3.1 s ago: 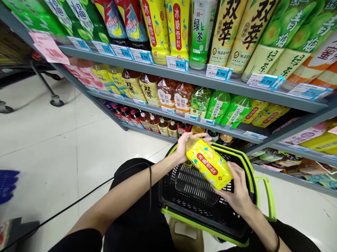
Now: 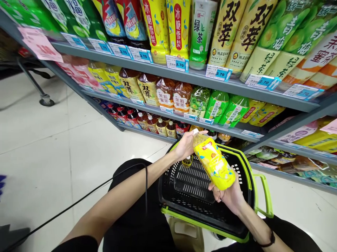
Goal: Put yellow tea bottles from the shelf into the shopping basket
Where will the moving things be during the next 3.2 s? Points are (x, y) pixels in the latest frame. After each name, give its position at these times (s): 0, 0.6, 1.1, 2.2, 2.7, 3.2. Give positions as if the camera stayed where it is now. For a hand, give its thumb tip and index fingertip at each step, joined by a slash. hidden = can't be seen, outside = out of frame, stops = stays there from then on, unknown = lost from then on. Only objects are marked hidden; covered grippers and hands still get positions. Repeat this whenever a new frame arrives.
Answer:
yellow tea bottle with white cap: (213, 161) (214, 162) (207, 162) (206, 166) (202, 167) hidden
left hand: (194, 130)/(209, 133) (196, 131)/(211, 134) (204, 142)/(206, 150) (212, 160)/(207, 162) (203, 173)/(207, 165) unknown
right hand: (230, 168)/(211, 175) (222, 176)/(234, 160) (211, 178)/(215, 163) (234, 181)/(236, 178) (229, 183)/(231, 179) (227, 187)/(229, 182)

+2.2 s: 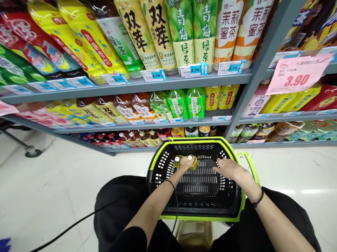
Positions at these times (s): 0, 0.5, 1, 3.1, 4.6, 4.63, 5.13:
yellow tea bottle with white cap: (192, 162) (192, 165) hidden (170, 164) stops
yellow tea bottle with white cap: (212, 98) (212, 98) (212, 98) (221, 99) (186, 155) (186, 154) (189, 162)
left hand: (198, 154)/(196, 158) (196, 169)/(198, 161) unknown
right hand: (215, 168)/(219, 164) (211, 171)/(214, 167) (210, 176)/(214, 171) (217, 93)/(223, 93) (192, 149)/(181, 156) (192, 149)/(181, 156) (192, 154)/(182, 161)

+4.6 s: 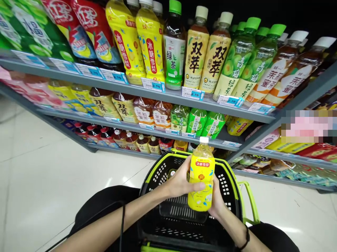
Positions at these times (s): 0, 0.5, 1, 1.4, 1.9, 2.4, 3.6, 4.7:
yellow tea bottle with white cap: (201, 177) (204, 186) (192, 174) (190, 184) (195, 184) (188, 171) (187, 166) (195, 174)
left hand: (204, 188)/(201, 158) (203, 198)/(200, 156) (189, 160)/(193, 153) (185, 171)/(199, 157) (189, 169)/(199, 156) (175, 149)/(193, 152) (170, 148)/(184, 149) (185, 152)/(190, 153)
right hand: (211, 174)/(195, 177) (210, 179)/(194, 183) (205, 179)/(197, 174) (205, 185)/(187, 184) (207, 184)/(192, 182) (199, 190)/(194, 174) (208, 178)/(197, 190) (197, 200)/(207, 173)

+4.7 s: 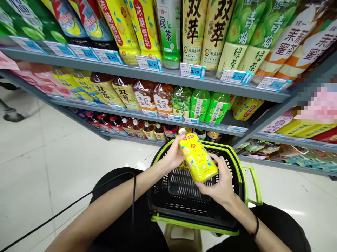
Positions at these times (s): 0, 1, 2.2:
yellow tea bottle with white cap: (197, 156) (198, 152) (201, 167)
left hand: (186, 135)/(192, 136) (189, 134)/(193, 133) (206, 161)/(202, 160)
right hand: (197, 178)/(208, 154) (200, 170)/(211, 148) (233, 171)/(234, 168)

